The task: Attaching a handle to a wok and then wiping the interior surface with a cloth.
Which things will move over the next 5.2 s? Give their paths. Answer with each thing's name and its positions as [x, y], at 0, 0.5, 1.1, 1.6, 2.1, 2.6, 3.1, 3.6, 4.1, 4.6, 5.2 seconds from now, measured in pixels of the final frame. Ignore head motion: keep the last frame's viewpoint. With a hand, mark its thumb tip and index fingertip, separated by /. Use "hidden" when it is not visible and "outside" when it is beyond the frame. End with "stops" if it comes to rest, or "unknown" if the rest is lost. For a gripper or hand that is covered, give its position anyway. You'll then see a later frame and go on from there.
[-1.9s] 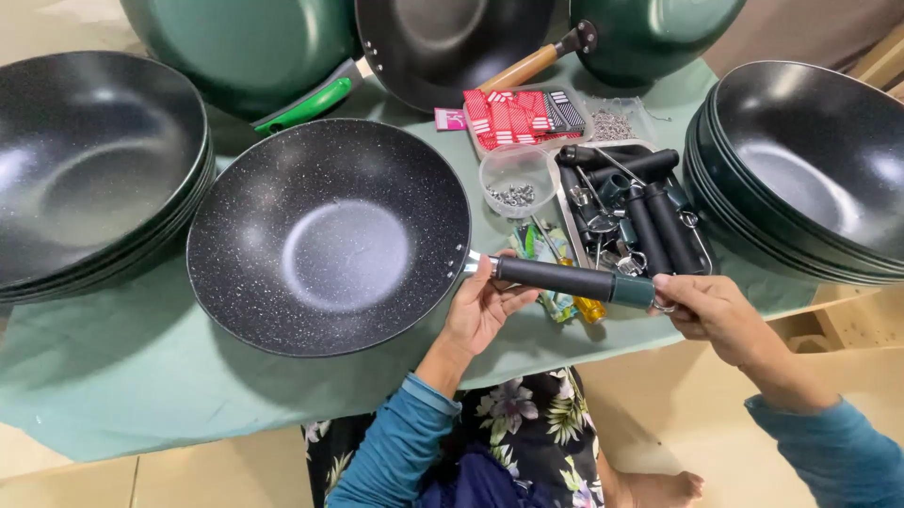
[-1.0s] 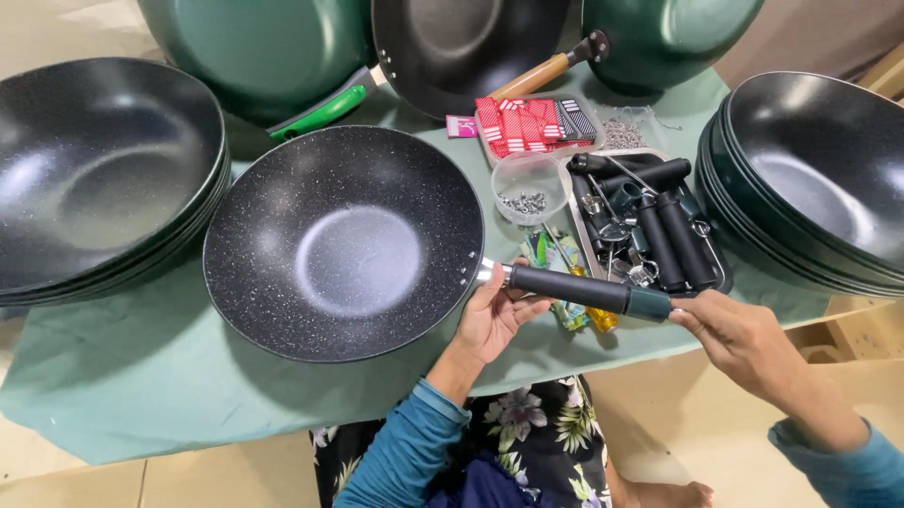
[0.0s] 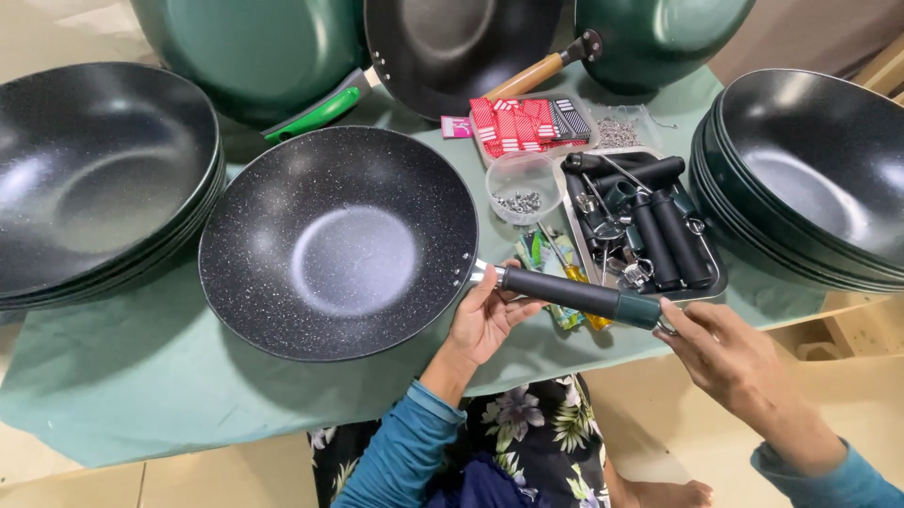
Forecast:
right hand: [665, 339]/[666, 308] [663, 328]/[664, 305] [666, 301]/[666, 331] [673, 309]/[665, 299] [664, 330]/[668, 296] [664, 318]/[663, 290] [673, 308]/[667, 324] [673, 299]/[664, 298] [669, 323]/[668, 290] [668, 324]/[694, 341] [661, 336]/[673, 310]

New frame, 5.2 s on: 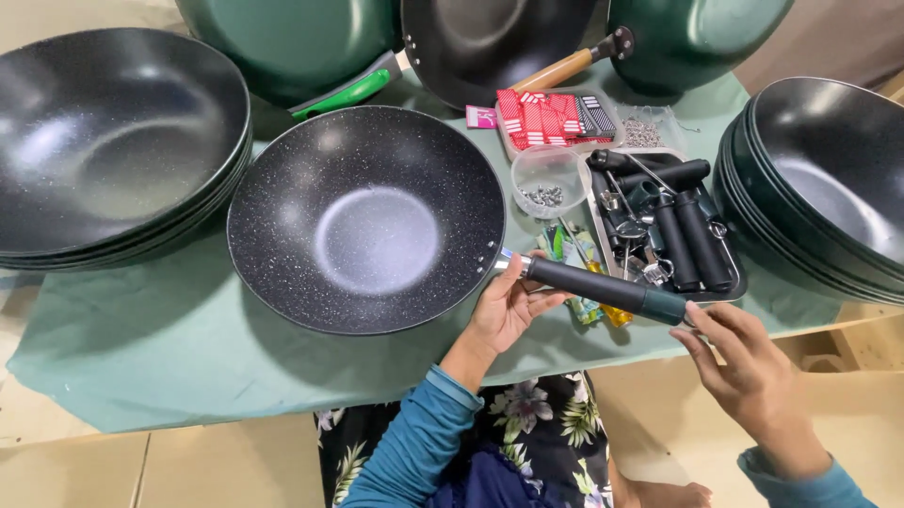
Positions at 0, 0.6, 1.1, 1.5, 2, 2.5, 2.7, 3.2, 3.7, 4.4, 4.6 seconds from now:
left hand: [517, 258]/[545, 257] [516, 257]/[546, 256] [516, 259]/[544, 258] [515, 258]/[545, 255] [515, 257]/[542, 255] [517, 254]/[544, 253] [516, 254]/[545, 253] [519, 255]/[548, 253] [524, 257]/[555, 257] [572, 149]/[596, 140] [573, 129]/[586, 130]
right hand: [677, 333]/[693, 307] [681, 325]/[693, 299] [675, 325]/[688, 294] [675, 329]/[683, 289] [683, 311]/[696, 341] [696, 303]/[704, 342] [694, 301]/[688, 326] [691, 290]/[688, 328] [692, 296]/[688, 337] [632, 174]/[630, 176] [616, 150]/[613, 145]

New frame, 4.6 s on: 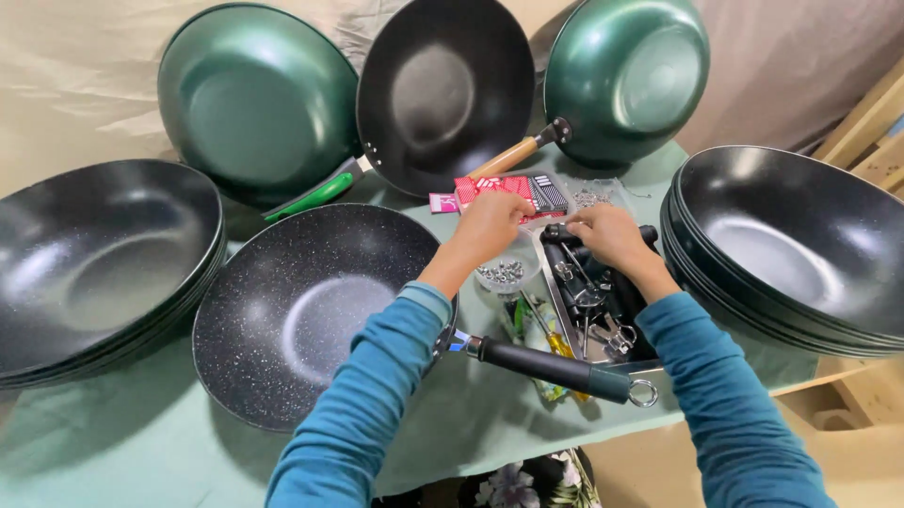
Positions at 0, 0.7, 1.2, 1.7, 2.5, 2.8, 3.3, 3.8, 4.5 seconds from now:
red and white paper tag: hidden hidden hidden [532, 194] [538, 184] [527, 206] [456, 333] [463, 437] [486, 459]
small metal ball chain: hidden hidden hidden hidden hidden [608, 183] [593, 357] [509, 433] [506, 446]
left hand: [520, 212]/[532, 211] [498, 220]/[502, 221] [517, 210]/[522, 197] [529, 197]/[522, 199] [550, 196]/[544, 190] [532, 212]/[543, 187] [461, 343]/[470, 317] [465, 441]/[462, 420] [493, 469]/[497, 446]
right hand: [569, 225]/[566, 220] [519, 223]/[517, 209] [537, 212]/[530, 184] [586, 192]/[582, 187] [612, 181]/[620, 187] [625, 158]/[624, 158] [599, 347]/[595, 342] [517, 429]/[514, 432] [514, 445]/[509, 446]

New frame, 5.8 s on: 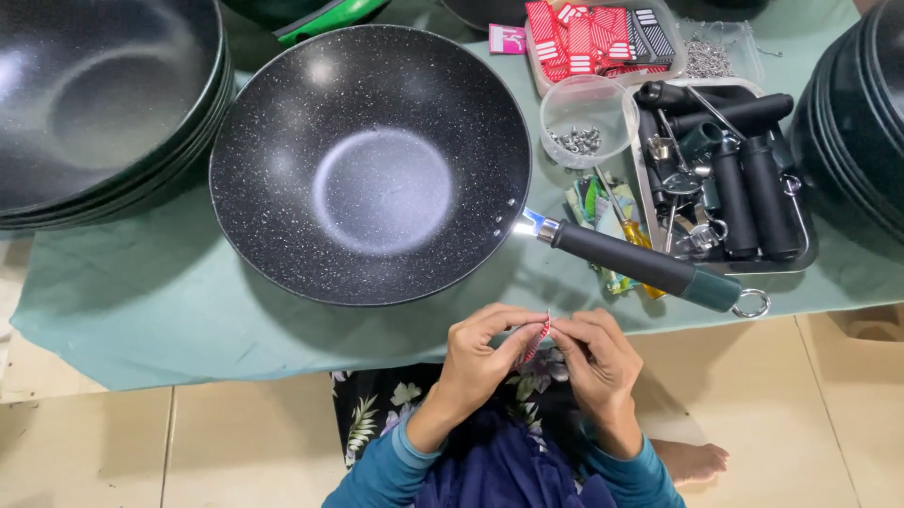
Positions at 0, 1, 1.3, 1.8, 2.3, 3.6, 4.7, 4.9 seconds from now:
red and white paper tag: [537, 339] [583, 370] [641, 328] [676, 330] [704, 336] hidden hidden hidden
small metal ball chain: [548, 319] hidden hidden [684, 331] [705, 322] hidden hidden hidden
left hand: [538, 327]/[545, 320] [598, 330]/[599, 323] [633, 329]/[634, 333] [669, 323]/[676, 322] [690, 335]/[702, 341] [719, 364]/[728, 358] [709, 366]/[714, 361] [708, 366]/[719, 358]
right hand: [552, 331]/[557, 324] [606, 344]/[600, 325] [643, 335]/[639, 323] [686, 342]/[684, 331] [721, 315]/[736, 303] [708, 321]/[756, 276] [714, 321]/[763, 264] [714, 326]/[752, 266]

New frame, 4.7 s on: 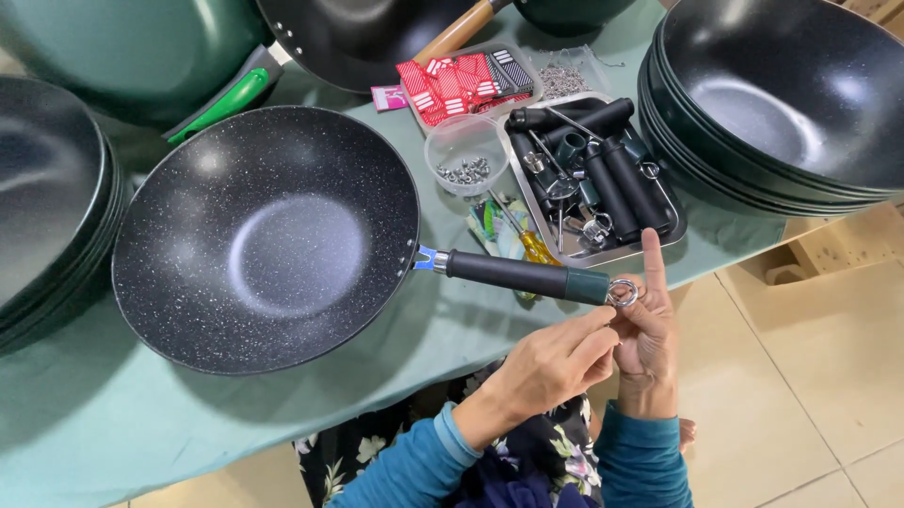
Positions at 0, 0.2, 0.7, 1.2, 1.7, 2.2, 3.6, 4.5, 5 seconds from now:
small metal ball chain: hidden hidden hidden hidden [618, 310] [612, 311] [634, 300] stops
left hand: [610, 341]/[614, 335] [610, 341]/[616, 332] [602, 341]/[604, 352] [610, 355]/[611, 355] [611, 349]/[611, 354] [596, 352]/[589, 352] [626, 306]/[625, 302] [636, 306]/[645, 288] [625, 308]/[634, 302]
right hand: [622, 300]/[652, 240] [624, 305]/[644, 244] [625, 316]/[664, 246] [625, 312]/[658, 247] [625, 306]/[626, 297] [629, 308]/[631, 301] [646, 302]/[642, 298] stops

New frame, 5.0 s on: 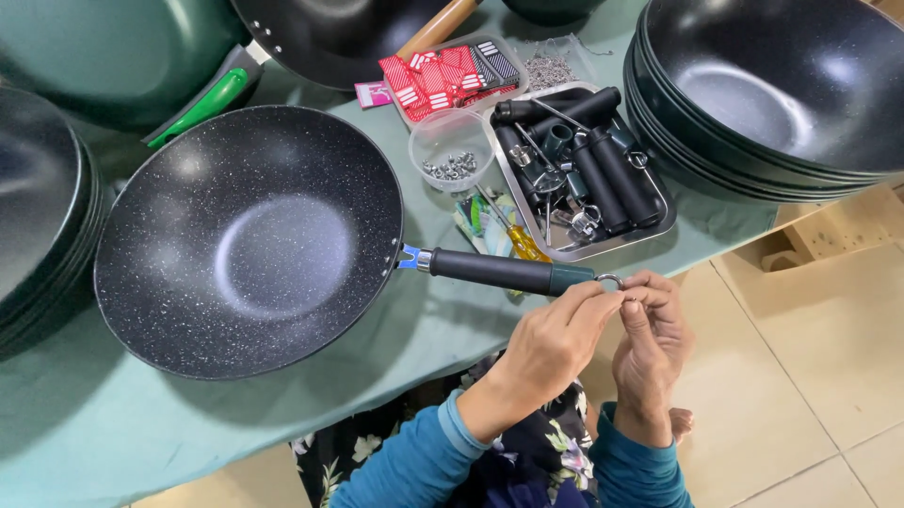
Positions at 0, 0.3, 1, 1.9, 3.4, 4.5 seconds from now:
left hand: [611, 304]/[620, 298] [601, 299]/[607, 296] [598, 300]/[600, 298] [601, 302]/[599, 301] [481, 305]/[492, 303] [443, 284]/[433, 257]
right hand: [629, 297]/[624, 295] [624, 296]/[628, 291] [616, 294]/[622, 290] [611, 292]/[618, 295] [562, 348]/[558, 336] [476, 278]/[482, 241]

